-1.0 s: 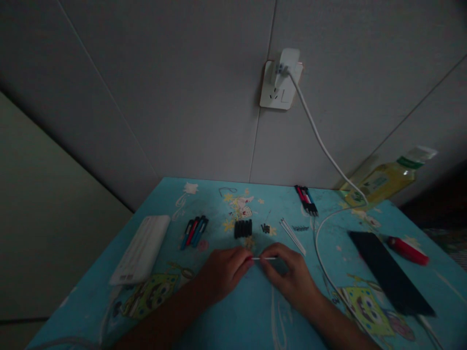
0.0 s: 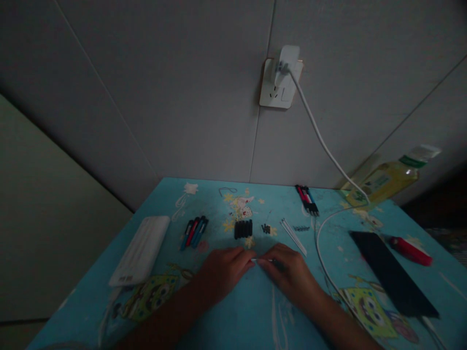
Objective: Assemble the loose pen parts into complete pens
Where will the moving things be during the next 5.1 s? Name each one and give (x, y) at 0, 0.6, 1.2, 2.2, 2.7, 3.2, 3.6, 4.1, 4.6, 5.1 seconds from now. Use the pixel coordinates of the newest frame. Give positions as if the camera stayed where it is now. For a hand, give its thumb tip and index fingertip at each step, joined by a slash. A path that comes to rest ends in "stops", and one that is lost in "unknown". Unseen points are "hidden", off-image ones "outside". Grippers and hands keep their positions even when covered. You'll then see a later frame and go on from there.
white ink refill: (258, 260) (245, 239) (248, 238) (248, 240) (231, 223) (235, 226) (242, 231) (250, 243) (252, 246) (244, 235)
left hand: (251, 264)/(253, 260) (242, 246)/(239, 247) (240, 246)/(246, 242) (243, 245)/(239, 250) (228, 231)/(231, 238) (232, 234)/(237, 233) (235, 239)/(237, 247) (243, 249)/(243, 257) (244, 253)/(244, 260) (238, 243)/(237, 250)
right hand: (261, 263)/(259, 266) (273, 236)/(270, 232) (279, 239)/(276, 239) (248, 249)/(253, 247) (236, 259)/(230, 244) (239, 253)/(236, 243) (244, 251)/(241, 247) (268, 243)/(265, 239) (266, 242)/(264, 237) (259, 242)/(256, 230)

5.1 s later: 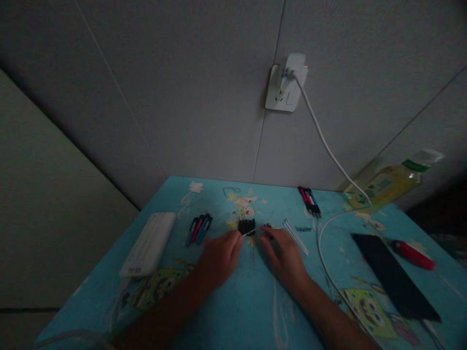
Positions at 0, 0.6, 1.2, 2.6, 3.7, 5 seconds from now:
black pen grip section: (254, 226) (259, 227) (275, 229) (257, 252) (261, 253) (261, 255)
left hand: (241, 240)/(240, 247) (237, 236)/(236, 245) (240, 239)/(239, 246) (254, 264)/(253, 252) (252, 258)/(258, 251) (253, 258)/(259, 250)
right hand: (262, 240)/(259, 229) (260, 235)/(263, 236) (285, 237)/(283, 231) (269, 257)/(264, 252) (268, 256)/(268, 261) (267, 256)/(264, 261)

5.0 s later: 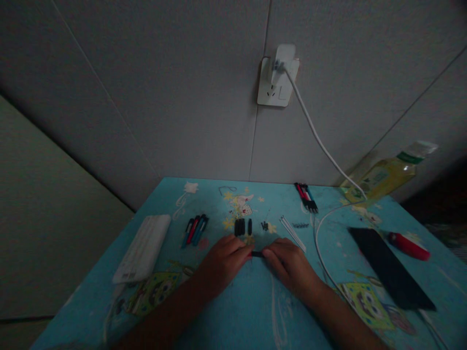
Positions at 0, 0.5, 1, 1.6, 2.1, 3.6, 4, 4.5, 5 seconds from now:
red pen barrel: (248, 254) (249, 255) (249, 254) (244, 246) (243, 244) (245, 251) (242, 248) (240, 226) (233, 234)
black pen grip section: (258, 254) (258, 255) (257, 256) (255, 244) (254, 241) (257, 251) (253, 250) (264, 236) (252, 257)
silver pen tip: hidden hidden hidden hidden (266, 238) (266, 251) (270, 247) (274, 241) hidden
left hand: (250, 257)/(256, 249) (250, 259)/(257, 250) (247, 259)/(255, 251) (244, 249)/(249, 242) (244, 248)/(247, 240) (246, 253)/(246, 254) (242, 250)/(242, 252) (235, 233)/(238, 231) (236, 235)/(242, 238)
right hand: (264, 255)/(262, 259) (264, 252)/(266, 268) (262, 259)/(264, 268) (299, 227)/(297, 223) (272, 241)/(270, 237) (266, 249)/(271, 263) (263, 257)/(262, 261) (275, 247)/(269, 242) (258, 264)/(254, 284)

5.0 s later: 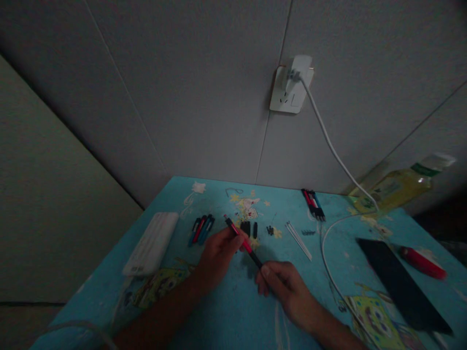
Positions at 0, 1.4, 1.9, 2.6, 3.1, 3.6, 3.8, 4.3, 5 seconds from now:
red pen barrel: (239, 236) (252, 251) (243, 237) (243, 235) (242, 233) (250, 244) (248, 242) (252, 248) (305, 197)
black pen grip section: (257, 261) (252, 281) (248, 266) (256, 261) (259, 260) (257, 272) (253, 272) (253, 277) hidden
left hand: (243, 237)/(247, 240) (255, 253)/(253, 224) (244, 238)/(235, 211) (246, 241)/(251, 238) (245, 239)/(246, 237) (250, 247)/(247, 222) (247, 243)/(239, 216) (251, 249)/(246, 220) (251, 248)/(254, 250)
right hand: (263, 268)/(258, 289) (257, 274)/(259, 288) (252, 284)/(253, 284) (258, 274)/(259, 283) (258, 272)/(257, 283) (256, 282)/(254, 310) (251, 293)/(250, 310) (253, 287)/(255, 302) (311, 212)/(310, 213)

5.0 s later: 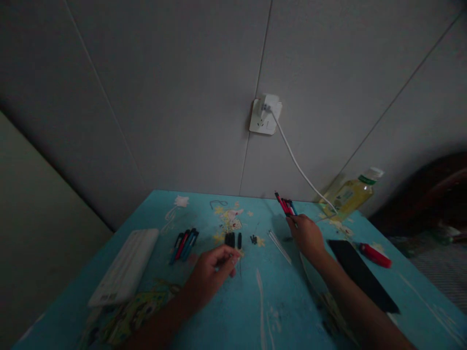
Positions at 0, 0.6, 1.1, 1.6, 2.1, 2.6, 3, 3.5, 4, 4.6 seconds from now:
blue pen barrel: (190, 246) (190, 246) (190, 246) (194, 242) (198, 239) (216, 237) (239, 245) (242, 244) (244, 247) (248, 250)
white ink refill: hidden (278, 248) (276, 244) (273, 241) (271, 237) (273, 237) (277, 239) (276, 238) (272, 242) (276, 242)
left hand: (237, 257)/(239, 259) (242, 265)/(246, 264) (224, 249)/(229, 239) (200, 238)/(204, 230) (199, 241)/(198, 233) (220, 241)/(221, 235) (228, 243)/(225, 241) (231, 246)/(229, 244) (234, 250)/(232, 246) (237, 256)/(235, 254)
right hand: (289, 219)/(289, 221) (288, 216)/(292, 217) (278, 245)/(274, 240) (280, 246)/(279, 251) (277, 243)/(275, 244) (273, 244)/(270, 242) (282, 239)/(281, 239) (282, 239)/(281, 239) (278, 240)/(277, 241) (276, 244)/(274, 245)

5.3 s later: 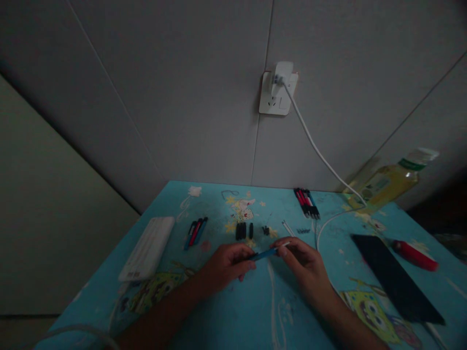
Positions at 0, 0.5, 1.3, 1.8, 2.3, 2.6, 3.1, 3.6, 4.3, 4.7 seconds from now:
blue pen barrel: (263, 255) (261, 246) (246, 232) (249, 238) (246, 237) (251, 235) (254, 242) (229, 228) (244, 248) (249, 250)
white ink refill: (283, 245) (281, 240) (280, 248) (277, 253) (273, 259) (273, 259) (273, 259) (268, 247) (268, 246) (267, 237)
left hand: (255, 266)/(256, 264) (248, 257)/(249, 249) (236, 236)/(234, 235) (242, 241)/(240, 240) (240, 237)/(238, 237) (240, 237)/(240, 236) (249, 252)/(253, 242) (240, 236)/(244, 236) (250, 253)/(256, 264) (248, 257)/(258, 246)
right hand: (281, 249)/(276, 248) (278, 241)/(275, 249) (286, 238)/(286, 245) (269, 231)/(265, 228) (263, 213)/(261, 214) (273, 236)/(268, 235) (275, 240)/(270, 234) (268, 256)/(273, 259) (278, 252)/(278, 259) (275, 243)/(272, 246)

